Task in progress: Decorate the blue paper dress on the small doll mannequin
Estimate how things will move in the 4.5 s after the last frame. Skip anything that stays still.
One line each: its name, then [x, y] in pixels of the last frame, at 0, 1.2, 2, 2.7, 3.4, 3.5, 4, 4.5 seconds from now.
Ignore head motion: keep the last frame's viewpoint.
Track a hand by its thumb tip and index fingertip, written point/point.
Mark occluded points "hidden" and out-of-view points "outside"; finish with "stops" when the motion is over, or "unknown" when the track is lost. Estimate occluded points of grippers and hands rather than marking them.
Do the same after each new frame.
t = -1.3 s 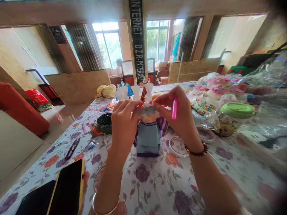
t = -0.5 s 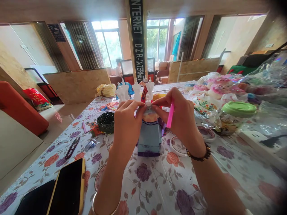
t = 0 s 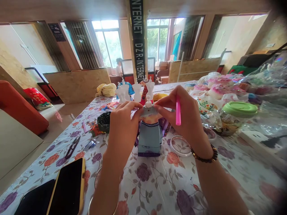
pink pen tool: [178, 113] [172, 112] [172, 112] [171, 114] [171, 115] [172, 114] stops
left hand: [141, 109]/[144, 109] [142, 104]/[146, 104] [144, 105]/[146, 106] [145, 106]/[146, 107] [144, 107]/[146, 107] [144, 107]/[145, 108] [147, 108]/[147, 108] [144, 106]/[147, 107]
right hand: [157, 108]/[171, 104] [156, 106]/[165, 104] [156, 105]/[166, 104] [155, 108]/[162, 102] [158, 106]/[167, 104] [157, 107]/[169, 104] [158, 108]/[167, 104] [158, 107]/[166, 104]

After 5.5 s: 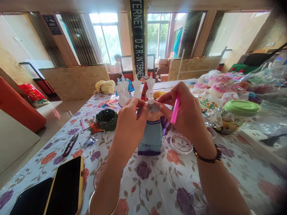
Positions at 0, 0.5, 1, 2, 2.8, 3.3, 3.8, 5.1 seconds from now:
left hand: [147, 105]/[149, 109] [148, 106]/[148, 104] [147, 106]/[150, 105] [149, 106]/[148, 105] [149, 108]/[148, 105] [149, 107]/[150, 105] [151, 109]/[149, 104] [146, 103]/[146, 103]

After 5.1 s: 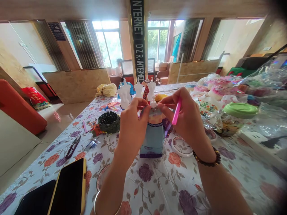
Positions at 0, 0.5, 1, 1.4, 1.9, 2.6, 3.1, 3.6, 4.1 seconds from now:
pink pen tool: [176, 113] [173, 115] [174, 115] [175, 115] [177, 115] [187, 110] [190, 106] [183, 113] [183, 114]
left hand: [149, 106]/[149, 106] [150, 107]/[148, 105] [149, 108]/[148, 105] [149, 109]/[149, 107] [151, 111]/[149, 106] [149, 119]/[143, 108] [142, 139]/[137, 131] [141, 134]/[138, 128] [141, 131]/[137, 130]
right hand: [158, 107]/[170, 104] [157, 109]/[166, 104] [158, 109]/[169, 104] [159, 110]/[170, 105] [158, 111]/[168, 103] [168, 108]/[179, 103] [172, 105]/[183, 103] [168, 111]/[178, 109] [171, 111]/[180, 108]

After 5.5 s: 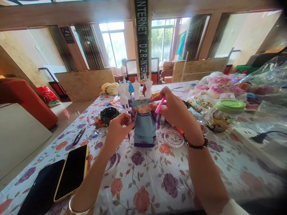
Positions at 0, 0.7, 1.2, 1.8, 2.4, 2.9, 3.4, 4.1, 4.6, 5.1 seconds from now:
pink pen tool: [160, 106] [160, 107] [171, 113] [180, 120] [176, 126] [171, 130] [170, 131] [171, 123] [180, 120] [190, 121]
left hand: [135, 122]/[129, 123] [143, 140]/[145, 142] [133, 126]/[129, 127] [132, 122]/[129, 125] [139, 134]/[134, 132] [136, 138]/[137, 138] [148, 143]/[147, 143] [132, 128]/[130, 126] [126, 122]/[124, 122] [117, 119]/[113, 118]
right hand: [151, 106]/[160, 100] [150, 107]/[160, 102] [168, 114]/[173, 113] [162, 119]/[176, 119] [161, 123]/[173, 123] [153, 131]/[167, 129] [155, 134]/[167, 130] [159, 122]/[168, 123] [164, 117]/[175, 119] [173, 111]/[185, 115]

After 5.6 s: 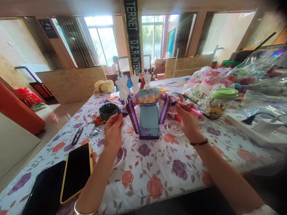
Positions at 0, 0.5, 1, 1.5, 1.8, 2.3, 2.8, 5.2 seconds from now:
pink pen tool: [196, 112] [201, 112] [189, 109] [186, 111] [192, 107] [161, 77] [149, 82] [148, 83]
small mannequin in blue paper dress with purple sleeves: [148, 114] [150, 114] [149, 113] [149, 114] [149, 114] [149, 114] [149, 115] [154, 108]
left hand: [124, 114]/[119, 115] [124, 114]/[120, 115] [128, 116]/[121, 117] [131, 120]/[127, 122] [137, 125]/[133, 127] [139, 128]/[136, 130] [137, 127]/[135, 129] [109, 140]/[107, 139]
right hand: [177, 105]/[188, 109] [181, 102]/[193, 107] [172, 107]/[182, 108] [174, 106]/[181, 110] [178, 99]/[186, 103] [150, 74]/[160, 71] [147, 83]/[148, 77] [140, 80]/[148, 74]

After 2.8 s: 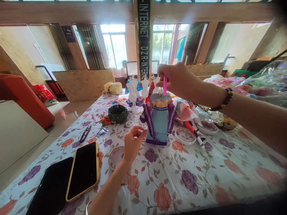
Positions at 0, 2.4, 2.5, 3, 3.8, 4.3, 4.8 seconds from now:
pink pen tool: [165, 85] [164, 86] [161, 108] [149, 158] [124, 143] [120, 141] hidden
small mannequin in blue paper dress with purple sleeves: [159, 119] [163, 112] stops
left hand: [147, 130]/[144, 132] [115, 141]/[114, 139] [112, 140]/[112, 135] [112, 137]/[109, 137] [112, 139]/[111, 136] [118, 132]/[118, 130] [114, 141]/[121, 135]
right hand: [161, 87]/[164, 81] [155, 84]/[162, 78] [146, 101]/[156, 94] [148, 149]/[142, 148] [126, 135]/[124, 135] [126, 133]/[122, 131] [135, 134]/[138, 131]

